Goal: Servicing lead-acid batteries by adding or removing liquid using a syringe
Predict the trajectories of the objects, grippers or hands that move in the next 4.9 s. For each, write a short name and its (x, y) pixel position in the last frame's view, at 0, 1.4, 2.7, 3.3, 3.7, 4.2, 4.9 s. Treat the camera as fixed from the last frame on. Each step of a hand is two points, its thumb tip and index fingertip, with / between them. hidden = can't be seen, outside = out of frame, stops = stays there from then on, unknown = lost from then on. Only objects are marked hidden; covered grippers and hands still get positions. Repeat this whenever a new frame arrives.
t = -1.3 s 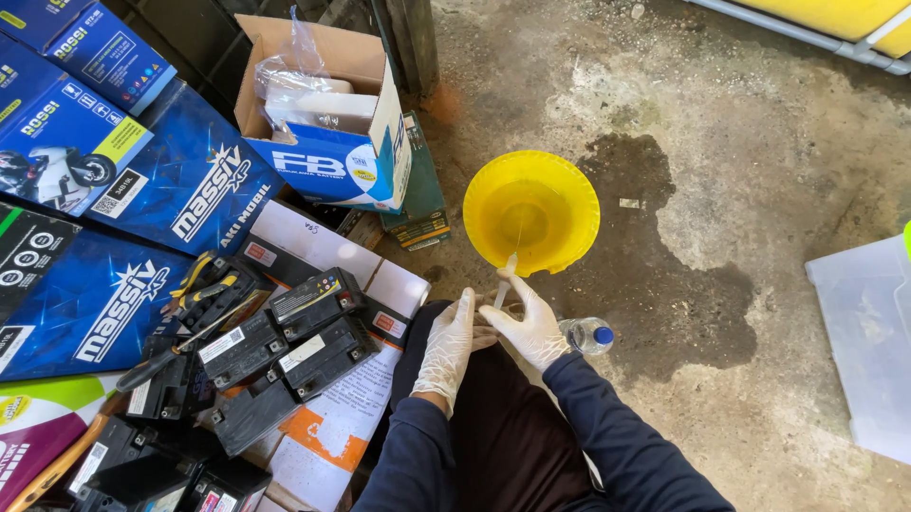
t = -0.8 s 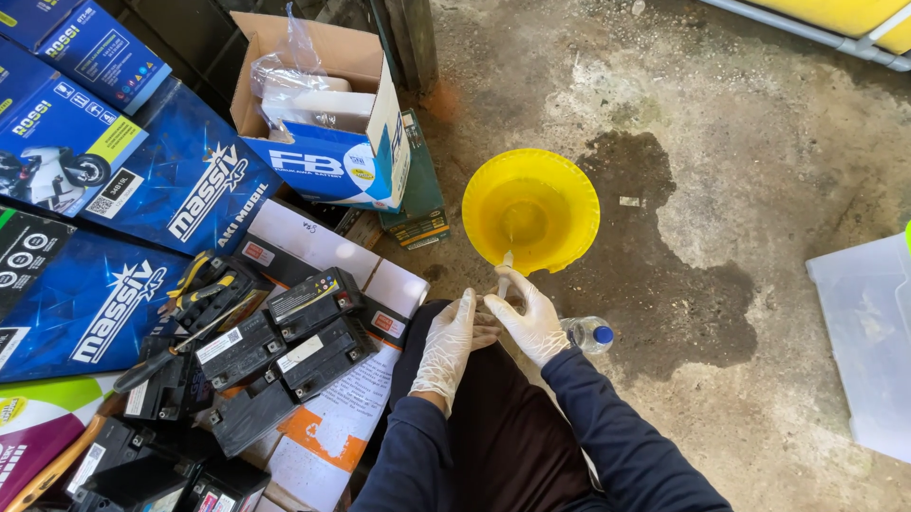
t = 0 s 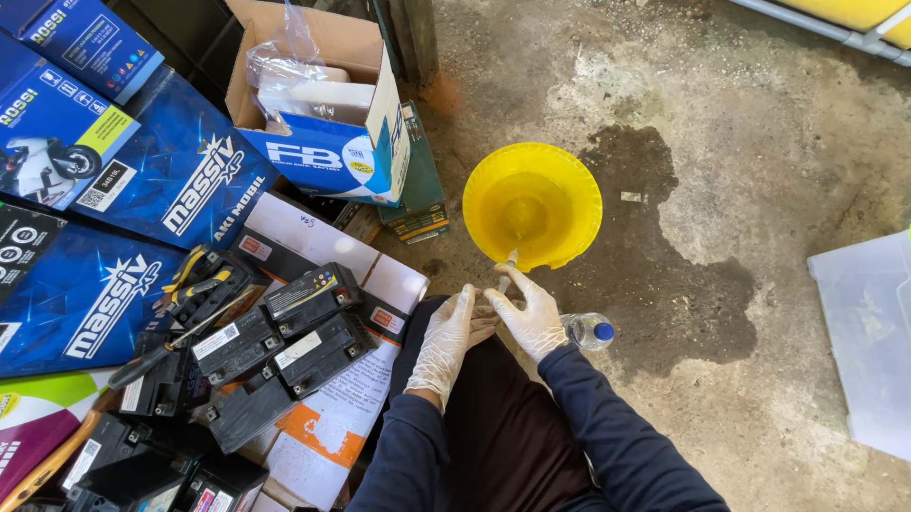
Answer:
clear plastic syringe: (507, 273) (505, 270) (473, 263) (130, 417) outside outside outside
left hand: (470, 287)/(482, 291) (473, 288)/(481, 294) (454, 332)/(465, 317) outside outside outside outside
right hand: (486, 291)/(496, 268) (485, 286)/(491, 270) (479, 274)/(478, 251) (133, 373)/(120, 358) outside outside outside

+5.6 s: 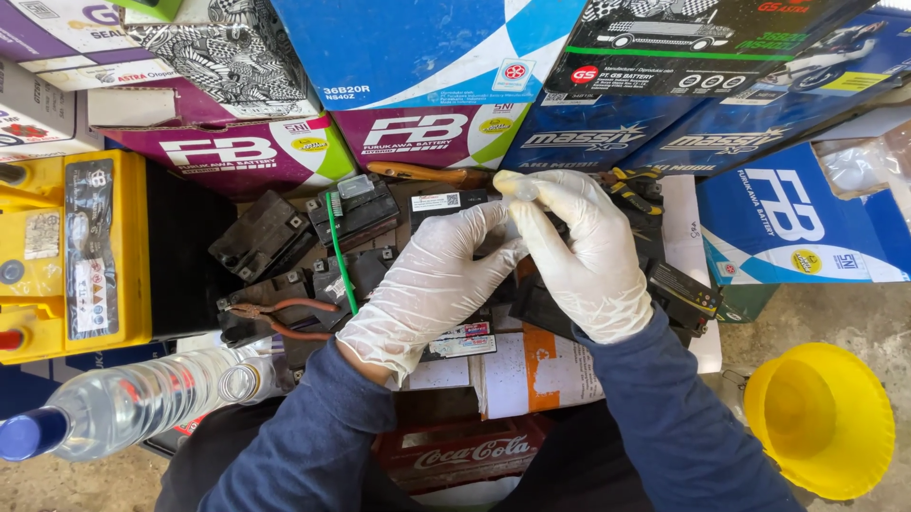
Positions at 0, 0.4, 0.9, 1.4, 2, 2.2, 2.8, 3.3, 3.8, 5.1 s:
clear plastic syringe: (512, 216) (511, 214) (509, 209) (504, 212) (513, 230) (518, 232) (518, 226) (519, 231) (525, 234) (521, 257)
left hand: (525, 243)/(538, 227) (535, 229)/(542, 220) (530, 227)/(531, 226) (530, 223)/(535, 217) (521, 189)/(536, 177) (529, 198)/(544, 187) (526, 191)/(540, 193) (525, 194)/(541, 183) (528, 201)/(547, 182) (534, 234)/(545, 232)
right hand: (519, 203)/(505, 179) (513, 195)/(510, 177) (507, 185)/(505, 170) (503, 187)/(499, 168) (521, 197)/(498, 175) (531, 196)/(513, 174) (532, 185)/(527, 164) (518, 199)/(518, 169) (542, 200)/(519, 160) (532, 231)/(505, 208)

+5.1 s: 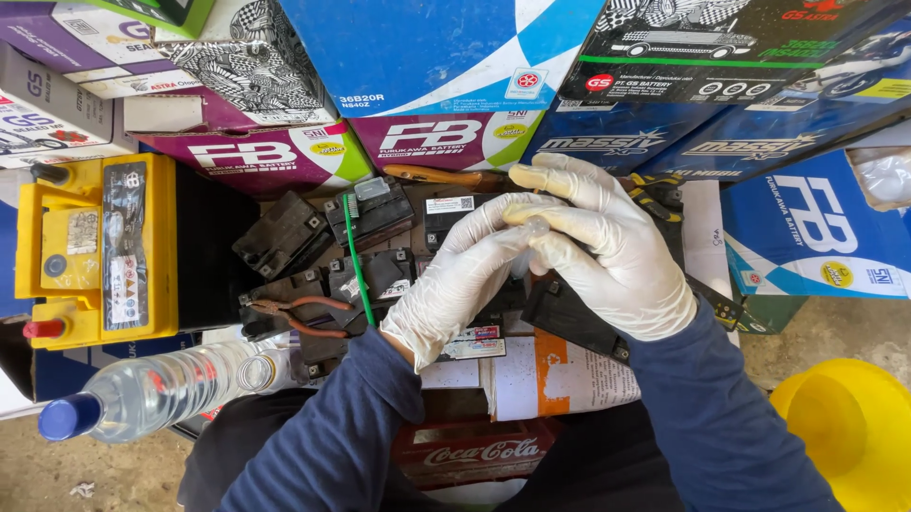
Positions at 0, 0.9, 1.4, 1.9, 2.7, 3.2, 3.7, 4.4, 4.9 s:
clear plastic syringe: (524, 253) (528, 238) (532, 238) (531, 236) (550, 221) (543, 207) (538, 213) (555, 218) (827, 508)
left hand: (537, 230)/(548, 229) (532, 204)/(552, 195) (538, 205)/(559, 196) (544, 204)/(555, 216) (560, 223)/(551, 237) (541, 198)/(539, 240) (528, 193)/(539, 229) (555, 209)/(592, 221) outside/(844, 511)
right hand: (535, 228)/(509, 203) (543, 187)/(529, 181) (547, 190)/(534, 177) (543, 206)/(515, 189) (563, 190)/(547, 183) (566, 156)/(549, 149) (569, 154)/(549, 146) (632, 211)/(631, 161) outside/(827, 436)

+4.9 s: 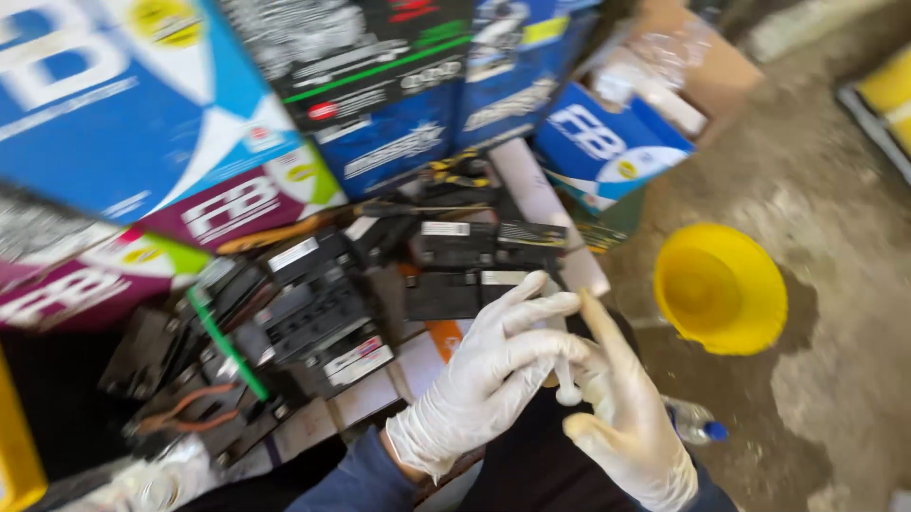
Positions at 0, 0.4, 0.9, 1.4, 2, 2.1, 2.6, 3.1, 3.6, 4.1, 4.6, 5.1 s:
clear plastic syringe: (559, 348) (715, 326) (713, 326) (704, 321) (656, 306) (619, 306) (341, 285) (310, 214) (311, 219) (321, 225) (301, 245) (305, 236)
left hand: (541, 363)/(579, 345) (684, 359)/(699, 320) (684, 351)/(691, 327) (666, 355)/(674, 335) (591, 379)/(612, 354) (556, 382)/(579, 353) (335, 306)/(320, 268) (323, 246)/(310, 199) (324, 245)/(313, 208) (315, 252)/(306, 219) (203, 265)/(208, 235) (317, 259)/(321, 231)
right hand: (574, 421)/(583, 297) (669, 362)/(696, 319) (684, 332)/(695, 321) (683, 322)/(688, 314) (662, 332)/(670, 298) (630, 333)/(635, 296) (358, 289)/(320, 260) (306, 196)/(282, 177) (311, 202)/(286, 180) (324, 206)/(301, 188) (302, 218)/(286, 208) (298, 216)/(284, 208)

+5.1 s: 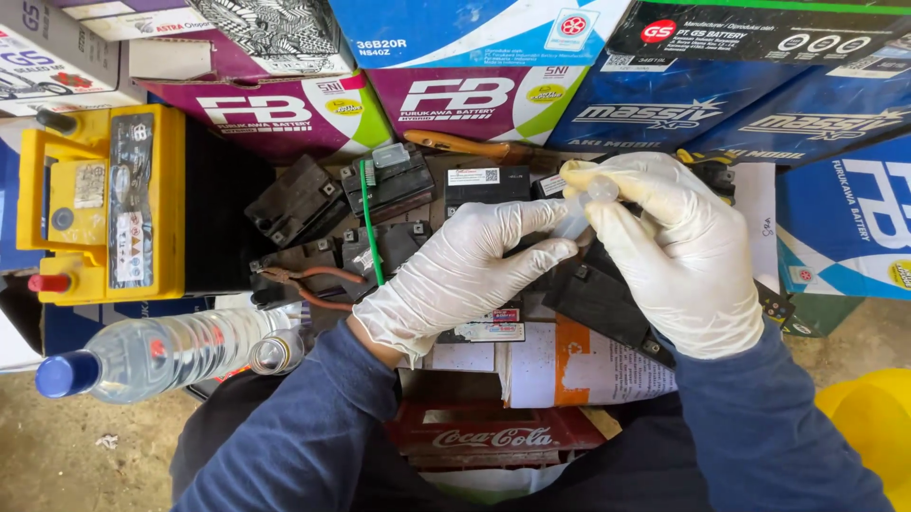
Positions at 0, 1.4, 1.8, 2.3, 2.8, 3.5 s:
clear plastic syringe: (576, 216) (577, 193) (578, 204) (575, 207) (593, 199) (574, 208)
left hand: (571, 249)/(591, 216) (590, 221)/(594, 177) (561, 168)/(583, 181) (586, 167)/(584, 226) (593, 174)/(598, 216) (569, 196)/(589, 178)
right hand: (593, 191)/(579, 171) (592, 167)/(590, 147) (593, 164)/(581, 149) (591, 163)/(581, 150) (605, 151)/(600, 142) (591, 157)/(586, 150)

